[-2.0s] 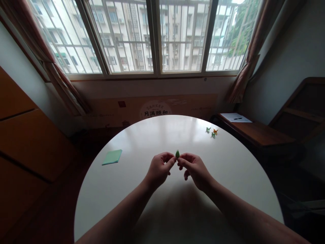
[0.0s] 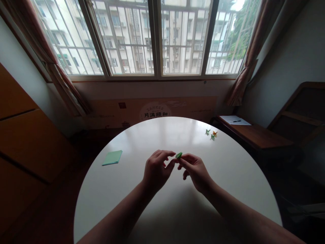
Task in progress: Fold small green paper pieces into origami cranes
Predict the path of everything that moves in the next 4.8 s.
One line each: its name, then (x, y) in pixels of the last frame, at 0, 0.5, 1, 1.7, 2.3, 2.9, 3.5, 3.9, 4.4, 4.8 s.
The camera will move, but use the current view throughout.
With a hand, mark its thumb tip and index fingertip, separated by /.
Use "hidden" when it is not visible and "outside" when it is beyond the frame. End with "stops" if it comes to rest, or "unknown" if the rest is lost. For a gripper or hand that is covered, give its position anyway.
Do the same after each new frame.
left hand: (175, 160)/(176, 155) (174, 159)/(178, 158) (177, 159)/(177, 161) (180, 160)/(175, 154) (178, 158)/(177, 157) (178, 159)/(177, 156) (177, 160)/(178, 158) (178, 160)/(178, 159) (178, 162)/(177, 162) (177, 163)/(177, 164)
right hand: (179, 159)/(177, 160) (179, 159)/(177, 159) (177, 163)/(178, 162) (180, 159)/(185, 159) (179, 160)/(183, 160) (179, 160)/(182, 160) (178, 159)/(182, 160) (176, 162)/(181, 160) (179, 162)/(182, 160) (178, 162)/(179, 161)

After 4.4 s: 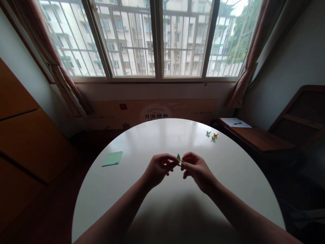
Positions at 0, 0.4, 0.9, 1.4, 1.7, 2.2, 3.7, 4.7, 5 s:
left hand: (179, 163)/(178, 164) (178, 164)/(178, 166) (178, 161)/(178, 164) (180, 164)/(178, 168) (179, 164)/(177, 167) (178, 162)/(176, 166) (182, 168)/(178, 169) stops
right hand: (180, 164)/(183, 162) (179, 163)/(180, 163) (180, 163)/(180, 162) (179, 163)/(177, 162) (178, 163)/(176, 167) (179, 165)/(175, 164) (179, 165)/(178, 170) stops

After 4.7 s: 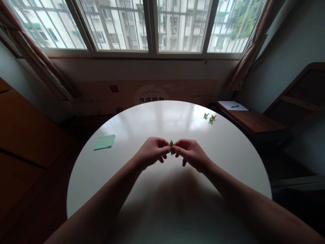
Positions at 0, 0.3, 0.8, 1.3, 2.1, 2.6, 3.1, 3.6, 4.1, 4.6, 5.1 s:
green origami paper crane: (172, 146) (174, 145) (172, 143) (173, 140) (171, 142) (172, 143) (172, 141) (173, 139) (174, 144) stops
left hand: (173, 150)/(172, 152) (176, 148)/(174, 151) (173, 144)/(169, 148) (176, 146)/(176, 147) (173, 144)/(171, 143) (171, 144)/(174, 138) (172, 143)/(173, 144) (174, 143)/(173, 143) (173, 145)/(173, 145) (172, 141)/(172, 146) (174, 145)/(173, 148)
right hand: (172, 149)/(171, 151) (173, 146)/(173, 150) (174, 145)/(173, 147) (172, 144)/(175, 145) (171, 146)/(170, 147) (172, 144)/(172, 148) (172, 143)/(172, 146) (174, 142)/(172, 144) (175, 142)/(172, 146) (174, 143)/(172, 146) (173, 144)/(171, 147)

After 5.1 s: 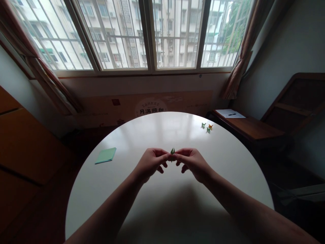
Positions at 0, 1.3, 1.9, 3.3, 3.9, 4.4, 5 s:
green origami paper crane: (173, 154) (173, 155) (173, 154) (170, 160) (171, 156) hidden hidden
left hand: (173, 156)/(172, 159) (173, 157)/(173, 160) (171, 153)/(170, 154) (167, 163)/(170, 161) (169, 157)/(171, 160) stops
right hand: (172, 155)/(171, 158) (173, 157)/(173, 159) (173, 155)/(172, 158) (171, 161)/(173, 165) (171, 158)/(171, 159) (174, 157)/(174, 156) (179, 152)/(179, 155)

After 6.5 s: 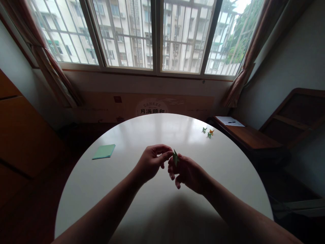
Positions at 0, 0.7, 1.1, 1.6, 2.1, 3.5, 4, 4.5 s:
left hand: (175, 152)/(174, 156) (175, 157)/(174, 155) (177, 161)/(175, 160) (171, 164)/(173, 165) (174, 164)/(177, 166) (176, 157)/(177, 156) (176, 156)/(175, 157) (174, 153)/(172, 155)
right hand: (178, 153)/(169, 164) (177, 159)/(179, 164) (177, 162)/(179, 167) (176, 164)/(176, 165) (178, 165)/(177, 164) (182, 154)/(182, 156) (178, 156)/(176, 155) (177, 156)/(174, 157)

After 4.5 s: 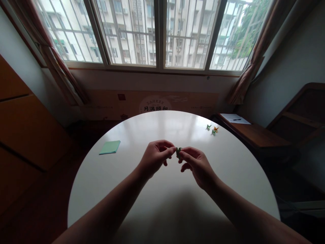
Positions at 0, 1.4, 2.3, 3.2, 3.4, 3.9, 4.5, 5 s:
left hand: (178, 150)/(176, 151) (178, 148)/(176, 150) (178, 149)/(176, 151) (182, 152)/(177, 148) (183, 150)/(180, 154) (181, 151)/(179, 154) (182, 154)/(178, 159) (181, 155)/(178, 160)
right hand: (180, 152)/(178, 154) (178, 153)/(178, 154) (183, 150)/(182, 151) (183, 151)/(183, 151) (183, 153)/(182, 154) (188, 144)/(181, 151) (182, 149)/(182, 153) (181, 151)/(180, 154)

